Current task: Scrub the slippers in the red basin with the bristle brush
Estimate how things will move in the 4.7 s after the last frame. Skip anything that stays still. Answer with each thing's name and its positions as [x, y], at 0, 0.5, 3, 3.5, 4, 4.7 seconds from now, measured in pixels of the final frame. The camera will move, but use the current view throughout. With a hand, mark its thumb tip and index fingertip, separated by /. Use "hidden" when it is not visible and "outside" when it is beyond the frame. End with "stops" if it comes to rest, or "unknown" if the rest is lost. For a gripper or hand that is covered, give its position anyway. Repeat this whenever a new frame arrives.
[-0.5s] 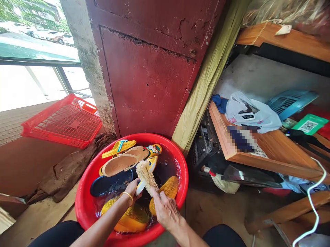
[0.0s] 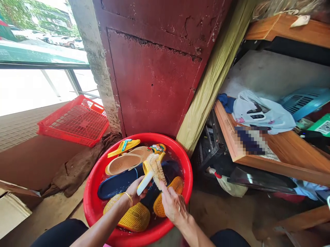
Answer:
bristle scrub brush: [158, 172] [169, 169] [175, 174] [167, 177] [179, 164] [185, 159]
small yellow sandal with white sole edge: [147, 176] [156, 185] [165, 184] [168, 182] [172, 178] [149, 143]
left hand: [149, 178]/[152, 181] [145, 174]/[154, 182] [155, 195]/[155, 192] [159, 189]/[158, 186] [157, 182]/[157, 179] [133, 153]/[130, 148]
right hand: [167, 194]/[161, 180] [174, 190]/[171, 177] [180, 191]/[177, 179] [178, 196]/[173, 182] [186, 186]/[183, 171] [187, 177]/[187, 165]

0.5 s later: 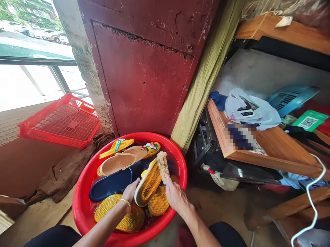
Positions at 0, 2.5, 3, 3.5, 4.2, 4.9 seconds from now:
bristle scrub brush: [163, 167] [169, 172] [161, 175] [173, 162] [179, 157] [174, 158]
small yellow sandal with white sole edge: [148, 184] [158, 183] [161, 181] [166, 176] [144, 142] [153, 155]
left hand: [139, 173]/[148, 182] [149, 195]/[149, 191] [153, 188]/[153, 185] [151, 181]/[151, 178] [125, 153]/[122, 148] [159, 210]/[166, 190]
right hand: [168, 189]/[165, 175] [174, 189]/[171, 177] [172, 194]/[167, 180] [180, 183]/[177, 169] [181, 175]/[181, 163] [177, 178]/[177, 165]

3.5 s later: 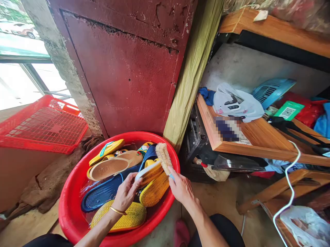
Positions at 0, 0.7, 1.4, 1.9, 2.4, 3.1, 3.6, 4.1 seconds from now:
bristle scrub brush: [164, 158] [170, 153] [165, 154] [164, 157] [162, 155] [153, 161] [149, 170] [153, 167]
small yellow sandal with white sole edge: [150, 173] [129, 140] [141, 153] stops
yellow closed-toe slipper with dinosaur print: [155, 190] [155, 190] [155, 190] [155, 190] [161, 186] [138, 170] [142, 174] [144, 175]
left hand: [141, 179]/[142, 176] [113, 154]/[109, 149] [153, 206]/[160, 187] [154, 191]/[156, 177] [156, 198]/[160, 183] [131, 162]/[132, 165] [140, 169]/[139, 166] [142, 170]/[142, 165]
right hand: [172, 179]/[168, 165] [173, 171]/[172, 159] [169, 174]/[168, 161] [168, 175]/[167, 162] [166, 175]/[165, 162] [159, 185]/[157, 170] [156, 195]/[152, 181] [158, 191]/[153, 178]

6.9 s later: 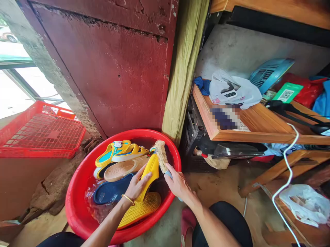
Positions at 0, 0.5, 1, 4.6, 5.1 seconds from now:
bristle scrub brush: [162, 156] [167, 155] [167, 155] [156, 178] [162, 174]
yellow closed-toe slipper with dinosaur print: [148, 176] [155, 184] [152, 184] hidden [148, 191]
left hand: [153, 174]/[150, 164] [159, 178]/[160, 174] [154, 174]/[158, 176] unknown
right hand: [167, 176]/[165, 164] [172, 173]/[170, 161] [171, 172]/[170, 162] [165, 197]/[159, 189] [165, 188]/[162, 182]

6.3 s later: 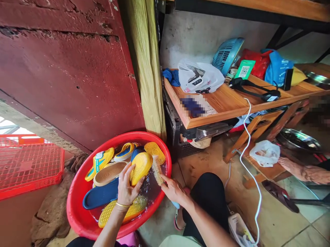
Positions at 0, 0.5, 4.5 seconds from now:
bristle scrub brush: [157, 171] [157, 173] [130, 175]
right hand: [162, 186]/[159, 176] [162, 187]/[159, 175] [146, 189]/[137, 181]

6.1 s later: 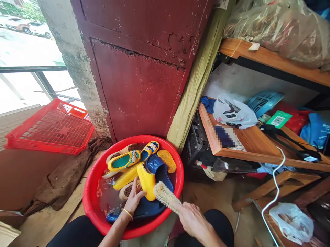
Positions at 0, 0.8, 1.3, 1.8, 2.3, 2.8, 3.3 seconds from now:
bristle scrub brush: [168, 198] [156, 174] [152, 174] [143, 188] [161, 171] [155, 169] [168, 174]
yellow closed-toe slipper with dinosaur print: [146, 181] [145, 183] [141, 189] [134, 183] [140, 194] [141, 197] [149, 192]
left hand: [149, 191]/[140, 176] [143, 194]/[139, 176] [137, 187]/[139, 181] [132, 187]/[135, 182] [137, 189]/[139, 188] [135, 187]/[141, 185] [138, 179]/[148, 184]
right hand: [183, 212]/[172, 204] [163, 195]/[158, 183] [160, 196]/[155, 184] [153, 208]/[147, 193] [162, 199]/[165, 178] [159, 194]/[159, 172] [158, 201]/[169, 177]

